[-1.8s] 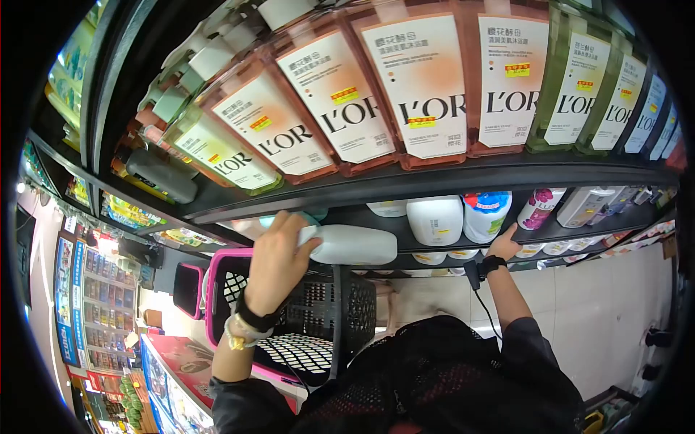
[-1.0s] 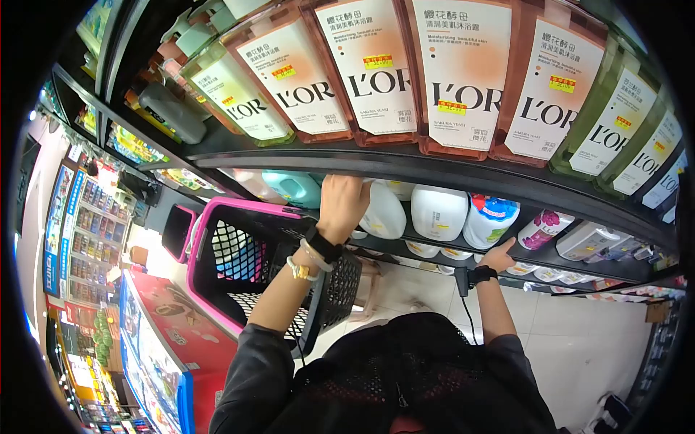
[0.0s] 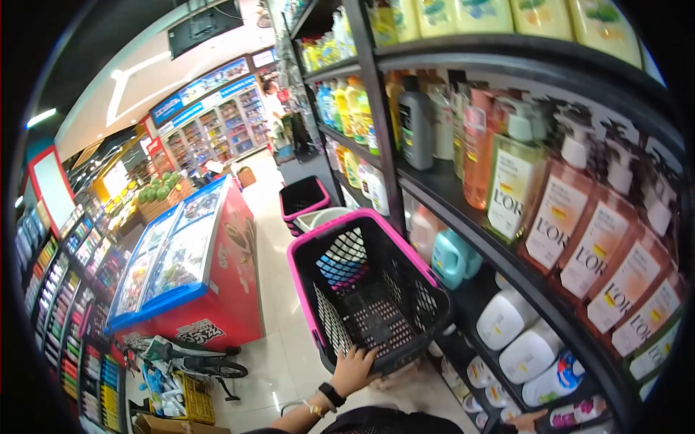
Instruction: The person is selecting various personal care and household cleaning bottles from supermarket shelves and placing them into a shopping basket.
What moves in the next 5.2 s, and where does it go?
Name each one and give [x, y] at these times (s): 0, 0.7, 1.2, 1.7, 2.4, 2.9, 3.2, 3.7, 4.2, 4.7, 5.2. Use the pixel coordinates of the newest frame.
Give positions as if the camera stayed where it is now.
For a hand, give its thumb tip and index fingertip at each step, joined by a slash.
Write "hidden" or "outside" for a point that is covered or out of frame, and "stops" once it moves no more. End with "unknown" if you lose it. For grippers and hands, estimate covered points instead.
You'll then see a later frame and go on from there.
left hand: [377, 373]/[375, 349] [383, 371]/[369, 365] stops
right hand: [551, 403]/[538, 412] [549, 410]/[538, 417] [550, 411]/[538, 423] [548, 409]/[534, 421] [548, 409]/[533, 428] [546, 409]/[532, 427] [545, 409]/[532, 424] [547, 409]/[539, 418] [548, 408]/[538, 416] [533, 417]/[528, 418] [451, 321]/[456, 307]

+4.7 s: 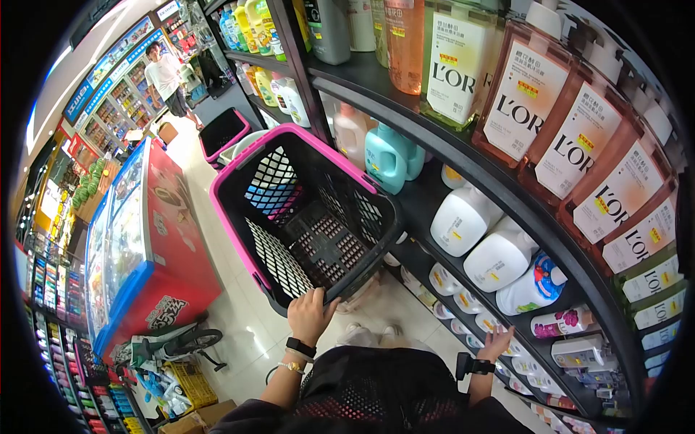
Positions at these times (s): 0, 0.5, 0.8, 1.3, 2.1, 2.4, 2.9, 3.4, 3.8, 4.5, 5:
teal pump bottle: [386, 158] [386, 158] [380, 154] [388, 160] [402, 174] [397, 174] [338, 179] [289, 244] [324, 277] [328, 274] [317, 277]
right hand: [513, 327]/[507, 327] [401, 234]/[403, 216] [386, 159]/[403, 133] [383, 160]/[402, 137] [410, 172]/[421, 150] [403, 167]/[410, 151] [343, 172]/[335, 142] [283, 250]/[283, 221] [318, 288]/[330, 263] [325, 285]/[336, 262] [303, 271]/[324, 270]

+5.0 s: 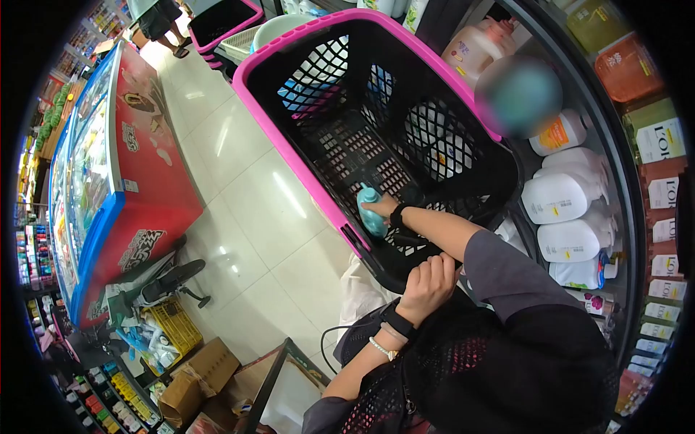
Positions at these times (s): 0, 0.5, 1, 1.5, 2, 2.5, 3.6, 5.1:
pale pink pump bottle: [476, 51] [476, 51] [476, 51] [476, 51] [476, 51] [476, 51] [478, 53] [504, 79]
left hand: [453, 265]/[441, 259] [453, 268]/[440, 267] [453, 265]/[440, 263] [450, 264]/[438, 267] [451, 264]/[438, 255] [449, 267]/[442, 255] [450, 275]/[451, 256] [455, 274]/[451, 246]
right hand: [358, 203]/[375, 202] [368, 201]/[388, 200] [377, 207]/[387, 200] [377, 204]/[386, 207] [371, 212]/[378, 209] [360, 148]/[363, 133] [479, 80]/[501, 68] [506, 90]/[512, 82]

